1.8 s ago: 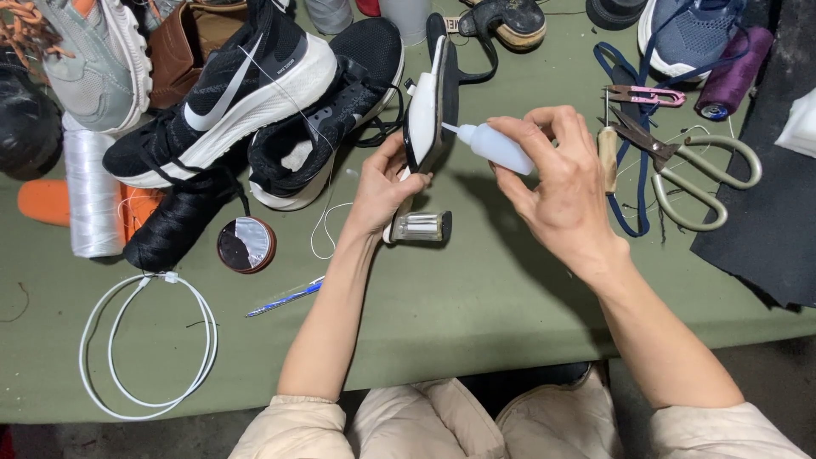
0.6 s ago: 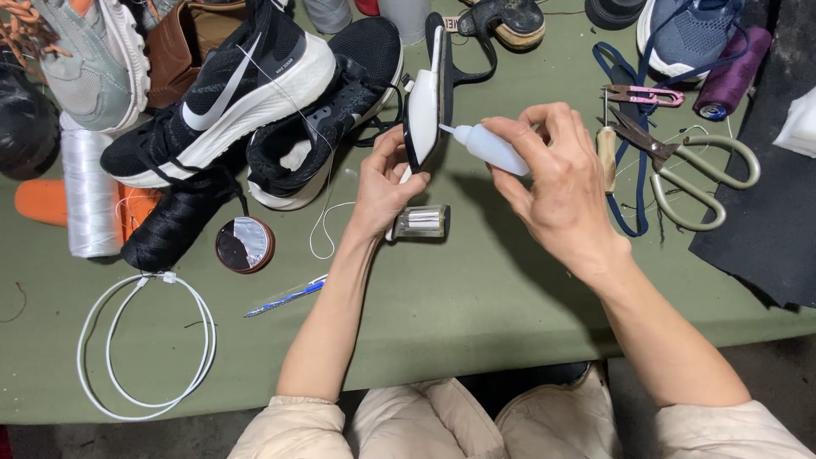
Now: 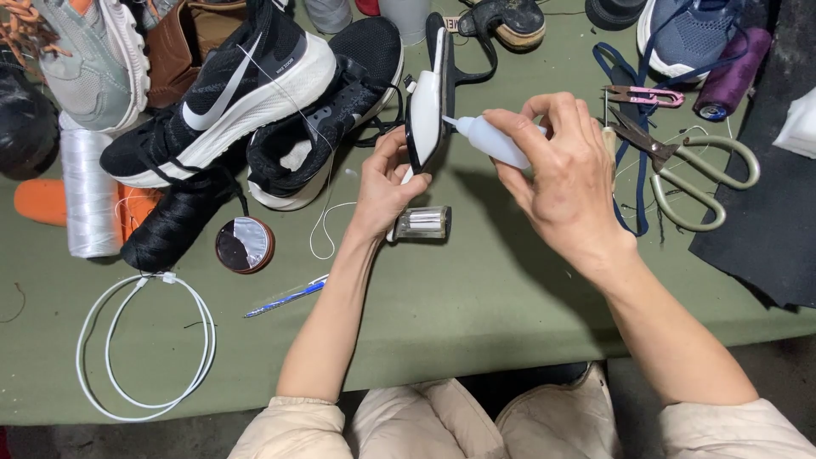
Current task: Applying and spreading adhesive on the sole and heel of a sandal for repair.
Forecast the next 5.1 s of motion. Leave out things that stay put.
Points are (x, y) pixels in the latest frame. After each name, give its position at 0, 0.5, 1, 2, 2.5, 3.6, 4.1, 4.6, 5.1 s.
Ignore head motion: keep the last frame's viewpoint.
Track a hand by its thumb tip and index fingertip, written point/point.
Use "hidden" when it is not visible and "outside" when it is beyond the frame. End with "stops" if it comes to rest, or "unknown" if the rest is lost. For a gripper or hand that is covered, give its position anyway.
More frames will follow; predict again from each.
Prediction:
white sandal with clear block heel: (425, 135) (427, 136) (429, 137) (431, 138) (436, 138) (438, 138) (444, 139) (451, 145) (408, 129)
translucent glue squeeze bottle: (497, 140) (504, 136) (506, 130) (512, 121) (521, 100) (531, 83) (535, 77) (568, 62) (573, 79)
left hand: (428, 177)/(421, 136) (429, 179)/(424, 139) (429, 181)/(425, 141) (431, 182)/(428, 145) (432, 182)/(430, 146) (433, 185)/(433, 150) (436, 187)/(438, 154) (440, 189)/(443, 155) (380, 145)/(423, 148)
right hand: (508, 168)/(496, 114) (512, 161)/(500, 109) (519, 158)/(504, 101) (514, 137)/(508, 92) (524, 121)/(518, 71) (541, 95)/(530, 52) (547, 97)/(534, 47) (568, 84)/(571, 29) (569, 101)/(574, 51)

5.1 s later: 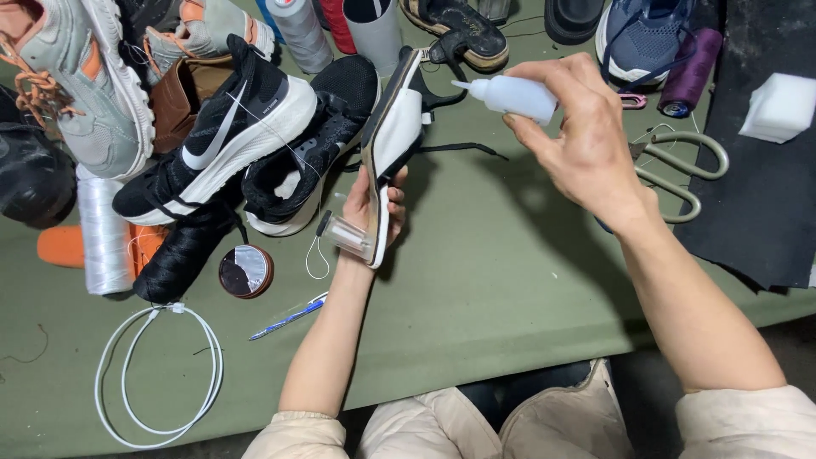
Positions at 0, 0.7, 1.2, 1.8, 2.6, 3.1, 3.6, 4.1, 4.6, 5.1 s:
white sandal with clear block heel: (388, 153) (398, 167) (401, 170) (407, 176) (406, 174) (404, 174) (403, 172) (403, 170) stops
translucent glue squeeze bottle: (515, 97) (491, 86) (503, 87) (514, 85) (507, 87) (503, 93) (502, 98) (496, 108) (483, 152) (489, 96)
left hand: (364, 170)/(403, 170) (376, 181)/(408, 177) (381, 186)/(409, 184) (391, 190)/(418, 192) (390, 188)/(415, 186) (389, 187)/(415, 187) (389, 186)/(414, 187) (390, 182)/(417, 185) (402, 169)/(400, 188) (399, 173)/(406, 194)
right hand: (516, 116)/(512, 73) (495, 104)/(484, 59) (517, 106)/(494, 60) (533, 90)/(500, 58) (525, 90)/(491, 59) (512, 97)/(490, 67) (513, 110)/(491, 73) (499, 119)/(489, 85) (464, 160)/(479, 139) (456, 103)/(465, 85)

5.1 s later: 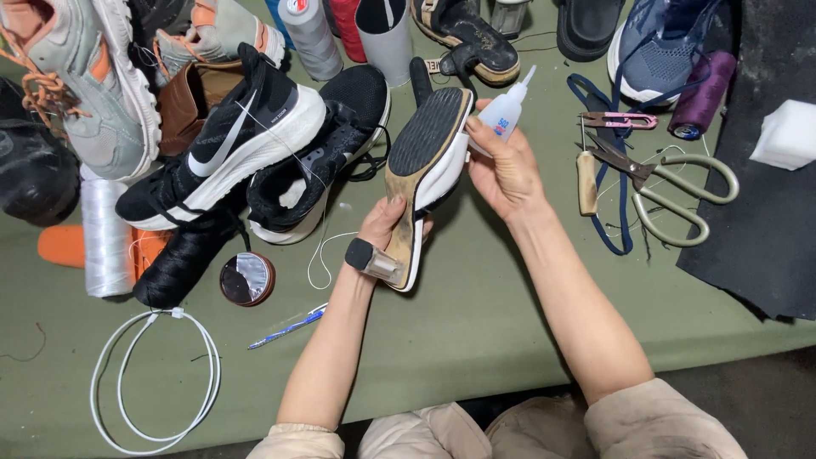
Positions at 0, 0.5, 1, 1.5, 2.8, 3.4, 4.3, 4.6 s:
white sandal with clear block heel: (416, 182) (416, 182) (418, 178) (399, 173) (419, 179) (437, 198) (429, 169) (431, 163)
translucent glue squeeze bottle: (501, 113) (498, 113) (501, 160) (444, 194) (484, 205) (498, 208) (482, 195) (488, 208)
left hand: (406, 187)/(412, 208) (409, 196)/(419, 219) (410, 181)/(411, 198) (380, 163)/(416, 187) (406, 176)/(418, 201) (428, 194)/(427, 226) (387, 192)/(405, 182) (402, 211)/(400, 177)
right hand: (467, 120)/(477, 101) (464, 119)/(471, 103) (465, 166)/(482, 152) (409, 206)/(425, 191) (456, 217)/(487, 179) (466, 225)/(470, 188) (460, 211)/(474, 173) (480, 227)/(492, 191)

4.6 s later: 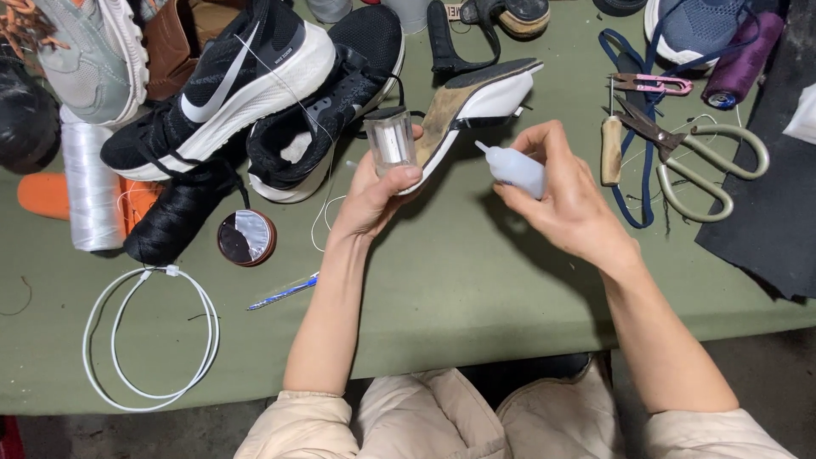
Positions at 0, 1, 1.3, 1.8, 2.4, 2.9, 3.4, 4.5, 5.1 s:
translucent glue squeeze bottle: (515, 170) (505, 141) (506, 135) (507, 133) (509, 135) (507, 136) (502, 146) (493, 150) (482, 159)
left hand: (419, 170)/(417, 133) (433, 173)/(409, 139) (430, 170)/(407, 142) (434, 170)/(412, 142) (433, 179)/(412, 133) (429, 180)/(411, 131) (428, 181)/(411, 133) (419, 162)/(418, 132) (387, 131)/(422, 125)
right hand: (504, 190)/(520, 151) (504, 161)/(501, 123) (507, 157)/(504, 119) (511, 155)/(504, 118) (513, 154)/(506, 119) (513, 156)/(507, 120) (508, 166)/(498, 129) (497, 169)/(485, 132) (491, 178)/(477, 139)

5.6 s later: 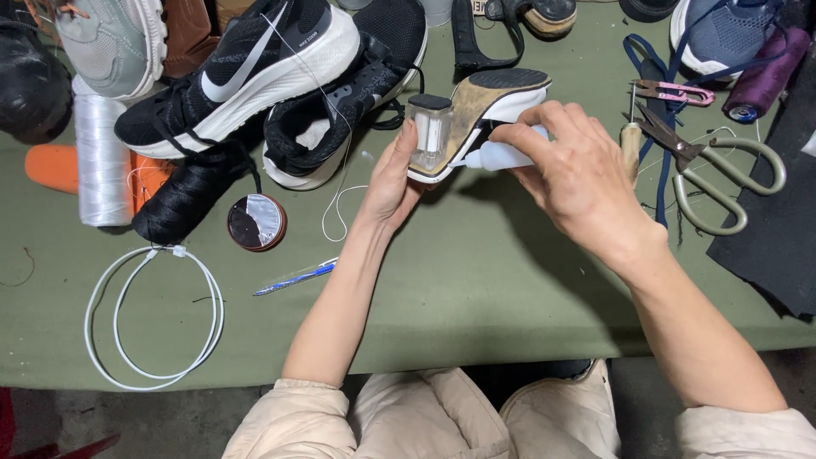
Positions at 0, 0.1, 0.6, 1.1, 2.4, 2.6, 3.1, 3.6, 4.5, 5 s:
white sandal with clear block heel: (472, 115) (471, 115) (470, 115) (471, 114) (449, 114) (448, 115) (450, 116) (453, 115) (459, 130) (472, 122)
translucent glue squeeze bottle: (505, 153) (505, 151) (505, 162) (507, 161) (544, 159) (540, 159) (536, 158) (541, 162) (587, 164) (591, 152)
left hand: (412, 125)/(439, 118) (411, 125)/(438, 117) (412, 124)/(437, 114) (416, 129)/(440, 119) (440, 153)/(435, 141) (442, 154)/(436, 141) (442, 154)/(437, 139) (433, 142)/(444, 142) (478, 189)/(474, 145) (411, 147)/(443, 125)
right hand: (512, 165)/(500, 133) (514, 165)/(501, 131) (513, 179)/(500, 140) (513, 178)/(500, 139) (564, 179)/(534, 139) (560, 172)/(530, 140) (561, 162)/(523, 138) (563, 166)/(530, 140) (575, 185)/(578, 150) (579, 170)/(592, 132)

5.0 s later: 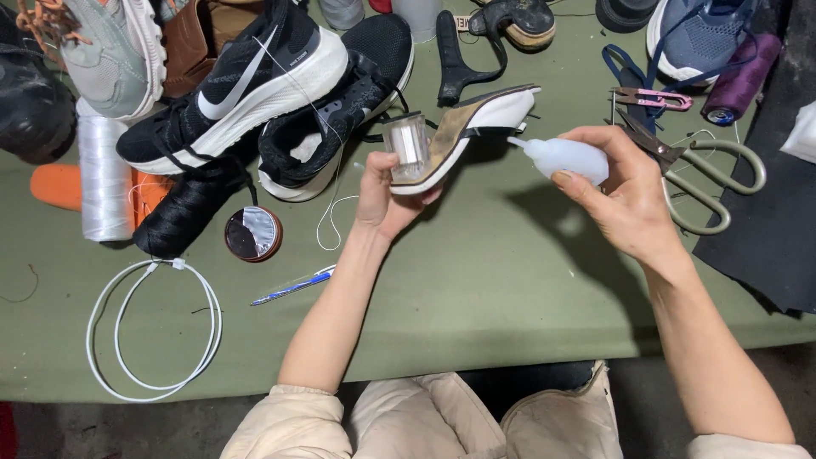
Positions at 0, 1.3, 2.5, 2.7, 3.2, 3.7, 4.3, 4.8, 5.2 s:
white sandal with clear block heel: (454, 133) (452, 155) (456, 165) (456, 162) (457, 162) (457, 164) (434, 156) stops
translucent glue squeeze bottle: (566, 158) (562, 124) (583, 86) (580, 89) (582, 96) (573, 127) (565, 124) stops
left hand: (396, 158)/(428, 137) (374, 146)/(417, 156) (425, 146)/(418, 142) (428, 148)/(421, 145) (429, 149)/(424, 144) (429, 148)/(421, 144) (428, 160)/(426, 148) (427, 165)/(427, 159) (430, 167)/(430, 155)
right hand: (555, 175)/(566, 139) (554, 128)/(580, 94) (570, 89)/(596, 70) (565, 95)/(591, 74) (567, 106)/(589, 83) (559, 141)/(596, 100) (447, 156)/(444, 157) (441, 157)/(450, 162) (444, 159)/(447, 166)

